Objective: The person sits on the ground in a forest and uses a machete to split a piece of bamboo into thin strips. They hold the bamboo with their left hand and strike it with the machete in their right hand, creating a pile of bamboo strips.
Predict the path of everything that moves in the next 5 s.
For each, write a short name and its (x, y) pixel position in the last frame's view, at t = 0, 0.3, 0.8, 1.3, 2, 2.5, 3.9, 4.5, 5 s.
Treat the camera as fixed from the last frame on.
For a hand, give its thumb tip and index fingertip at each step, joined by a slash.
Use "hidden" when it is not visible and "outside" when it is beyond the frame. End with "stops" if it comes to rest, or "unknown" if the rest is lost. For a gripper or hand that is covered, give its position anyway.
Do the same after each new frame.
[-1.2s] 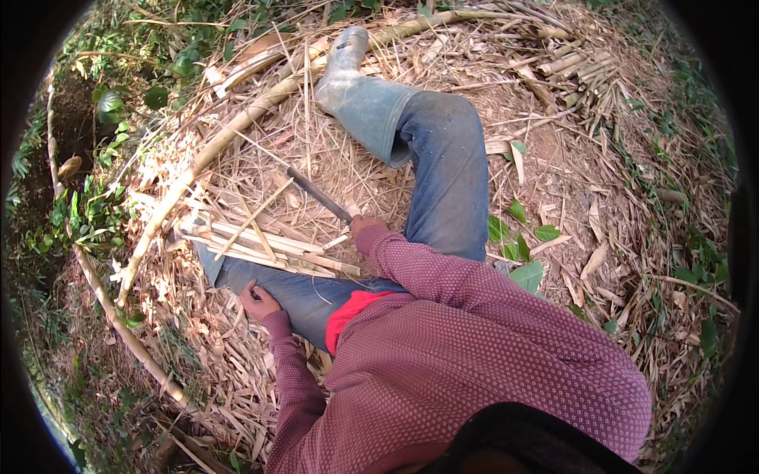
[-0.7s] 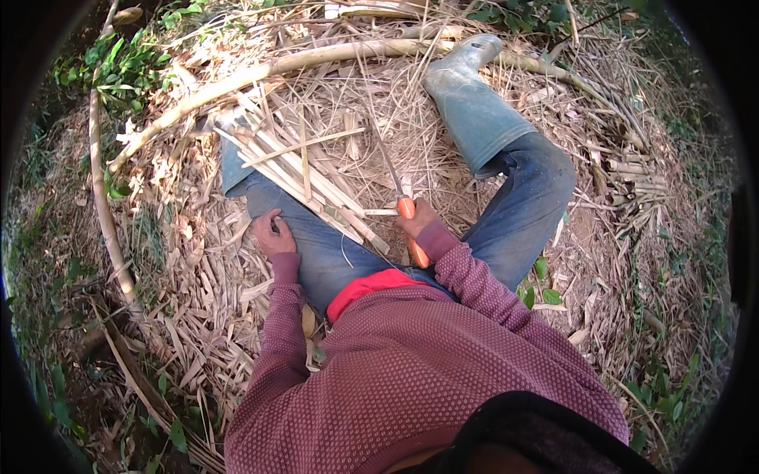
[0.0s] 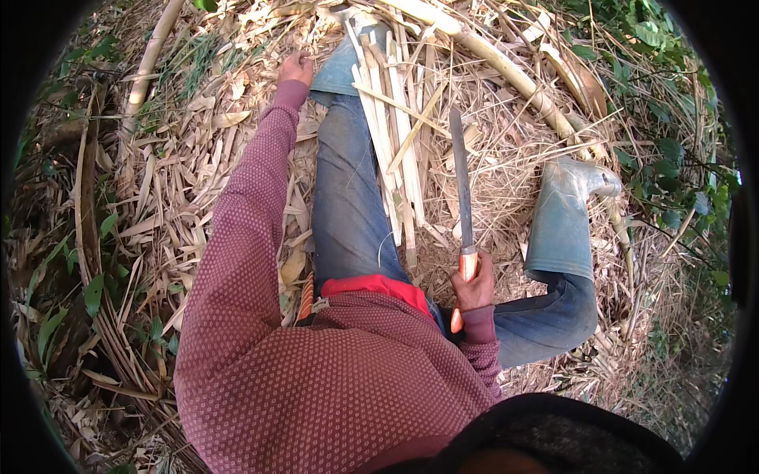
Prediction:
machete with orange handle: (464, 213) (471, 221) (476, 226) (481, 219) (372, 37) (291, 6) (293, 20) (290, 31) (311, 37)
short thick bamboo piece: hidden hidden (298, 12) (298, 12) (298, 12) (298, 12) (272, 46) (289, 61) (302, 53)
bunch of thin bamboo strips: (391, 130) (391, 130) (396, 132) (399, 149) stops
left hand: (309, 61)/(306, 57) (351, 54)/(342, 54) (376, 58)/(359, 58) (321, 68)/(315, 61) (280, 137)/(263, 129) (283, 140)/(266, 130) (282, 141)/(265, 131) (278, 128)/(267, 118) (268, 74)/(258, 69)
right hand: (455, 275)/(472, 256) (457, 270)/(474, 254) (460, 266)/(479, 253) (469, 265)/(488, 249) (415, 71)/(409, 38) (315, 19)/outside (319, 15)/(309, 12) (306, 28)/(302, 25) (348, 59)/(333, 39)

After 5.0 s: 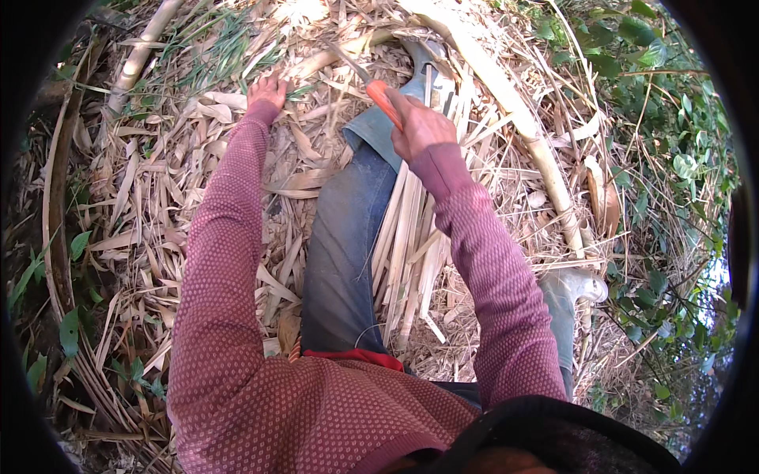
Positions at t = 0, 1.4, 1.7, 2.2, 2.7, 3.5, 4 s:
machete with orange handle: (368, 81) (529, 364) (542, 365) (521, 337) (521, 364) (528, 402) (467, 304)
short thick bamboo piece: (326, 57) (491, 204) (517, 240) (519, 231) (570, 183) (482, 165) (491, 179)
left hand: (287, 84)/(277, 72) (414, 343)/(441, 333) (480, 346)/(479, 337) (483, 340)/(473, 334) (506, 373)/(548, 295) (541, 247)/(528, 204) (554, 266)/(554, 239)
right hand: (404, 129)/(394, 93) (484, 386)/(480, 375) (491, 373)/(492, 369) (471, 356)/(474, 352) (471, 368)/(478, 359) (505, 404)/(512, 397) (444, 320)/(453, 309)

